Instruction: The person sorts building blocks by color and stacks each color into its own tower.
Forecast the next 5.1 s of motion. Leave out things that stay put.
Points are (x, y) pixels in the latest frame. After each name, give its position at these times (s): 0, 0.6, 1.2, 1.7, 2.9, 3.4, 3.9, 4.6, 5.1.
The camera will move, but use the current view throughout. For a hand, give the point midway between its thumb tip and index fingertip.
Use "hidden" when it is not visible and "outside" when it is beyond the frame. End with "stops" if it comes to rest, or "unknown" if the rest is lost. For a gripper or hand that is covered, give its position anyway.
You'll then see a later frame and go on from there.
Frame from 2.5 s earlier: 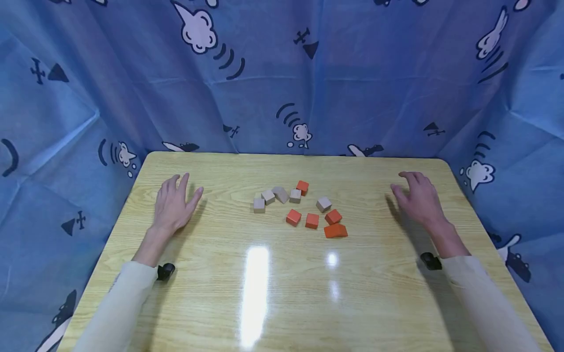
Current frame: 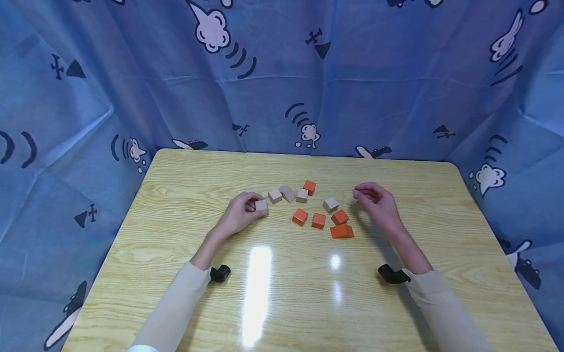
wooden cube with letter I: (262, 206) (250, 215) (241, 225) (232, 230) (227, 228) stops
plain wooden cube: (330, 204) (330, 204) (330, 204) (330, 204) (329, 202) (322, 198) (304, 199) (270, 209) (251, 221)
left hand: (274, 206) (263, 214) (251, 225) (244, 230) (239, 229) stops
right hand: (364, 189) (354, 193) (345, 193) (339, 197) (338, 199) (331, 197) (313, 201) (279, 211) (261, 222)

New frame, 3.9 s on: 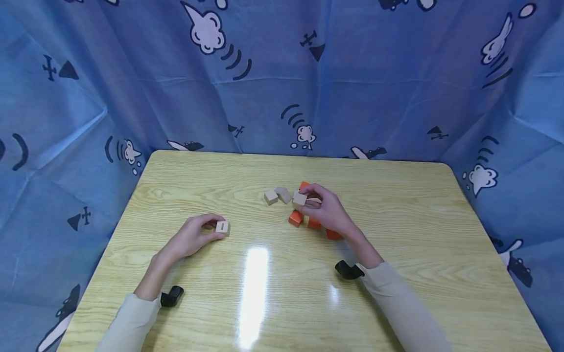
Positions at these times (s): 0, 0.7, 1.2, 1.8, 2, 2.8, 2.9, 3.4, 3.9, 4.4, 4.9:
plain wooden cube: (300, 199) (266, 210) (247, 222) (235, 226) stops
wooden cube with purple R: (271, 197) (271, 197) (271, 197) (271, 197) (271, 197) (269, 196) (268, 196) (267, 196) (260, 201) (243, 207) (226, 217)
right hand: (309, 202) (275, 212) (257, 223) (245, 228) (245, 228) (262, 197) (267, 193) (275, 194) (264, 201) (251, 208) (236, 219)

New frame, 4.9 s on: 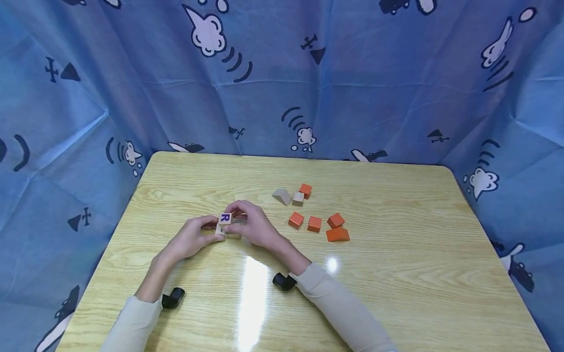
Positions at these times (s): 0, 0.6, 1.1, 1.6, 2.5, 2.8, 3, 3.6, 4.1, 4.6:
plain wooden cube: (298, 198) (298, 198) (298, 198) (298, 198) (296, 199) (295, 199) (295, 199) (292, 198) (277, 198) (262, 205)
right hand: (235, 221) (230, 227) (229, 227) (249, 207) (296, 195) (300, 196) (302, 198) (300, 198) (286, 199) (270, 206)

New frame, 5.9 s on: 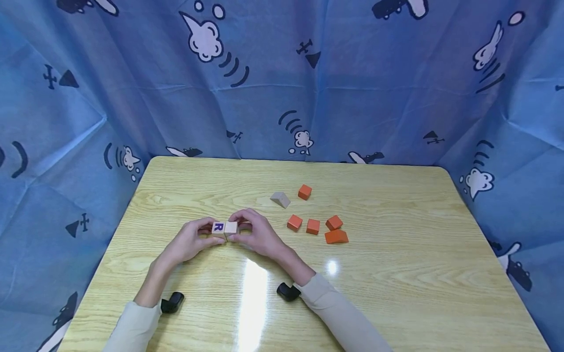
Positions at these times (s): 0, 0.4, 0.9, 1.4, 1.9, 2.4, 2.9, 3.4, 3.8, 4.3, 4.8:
wooden triangular block: (280, 199) (280, 199) (280, 199) (278, 199) (277, 198) (275, 198) (273, 198) (261, 200) (246, 205) (228, 219) (224, 225)
right hand: (240, 229) (242, 223) (257, 201) (272, 193) (283, 196) (287, 196) (282, 198) (269, 201) (255, 205) (236, 218) (229, 224)

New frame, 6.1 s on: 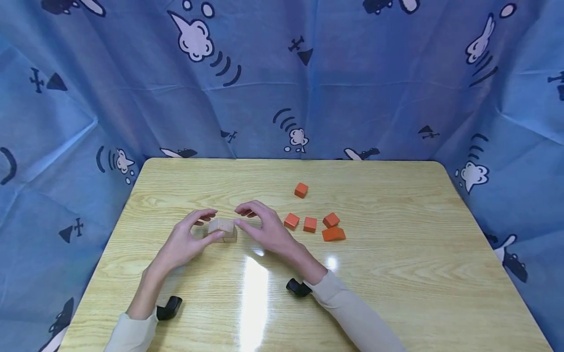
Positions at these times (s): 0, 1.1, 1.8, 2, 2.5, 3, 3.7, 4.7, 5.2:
orange cube: (292, 221) (292, 221) (292, 221) (292, 221) (292, 221) (293, 223) (291, 233) (287, 236) (286, 236)
left hand: (230, 222) (256, 221) (286, 219) (289, 219) (302, 224) (306, 221) (302, 233) (298, 238) (297, 238)
right hand: (245, 217) (296, 211) (326, 211) (330, 213) (343, 211) (342, 212) (333, 216) (313, 223) (312, 226)

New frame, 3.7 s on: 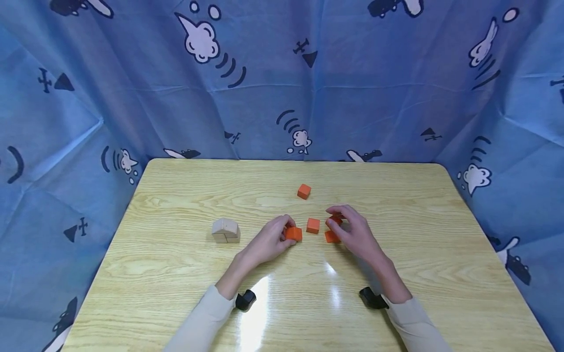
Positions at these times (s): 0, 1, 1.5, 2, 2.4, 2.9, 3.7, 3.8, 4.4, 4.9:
orange cube: (313, 225) (312, 224) (310, 226) (305, 235) stops
right hand: (337, 217) (316, 224) (315, 227) (313, 235) (311, 238) (308, 237) (330, 221) (332, 221) (338, 218) (341, 214)

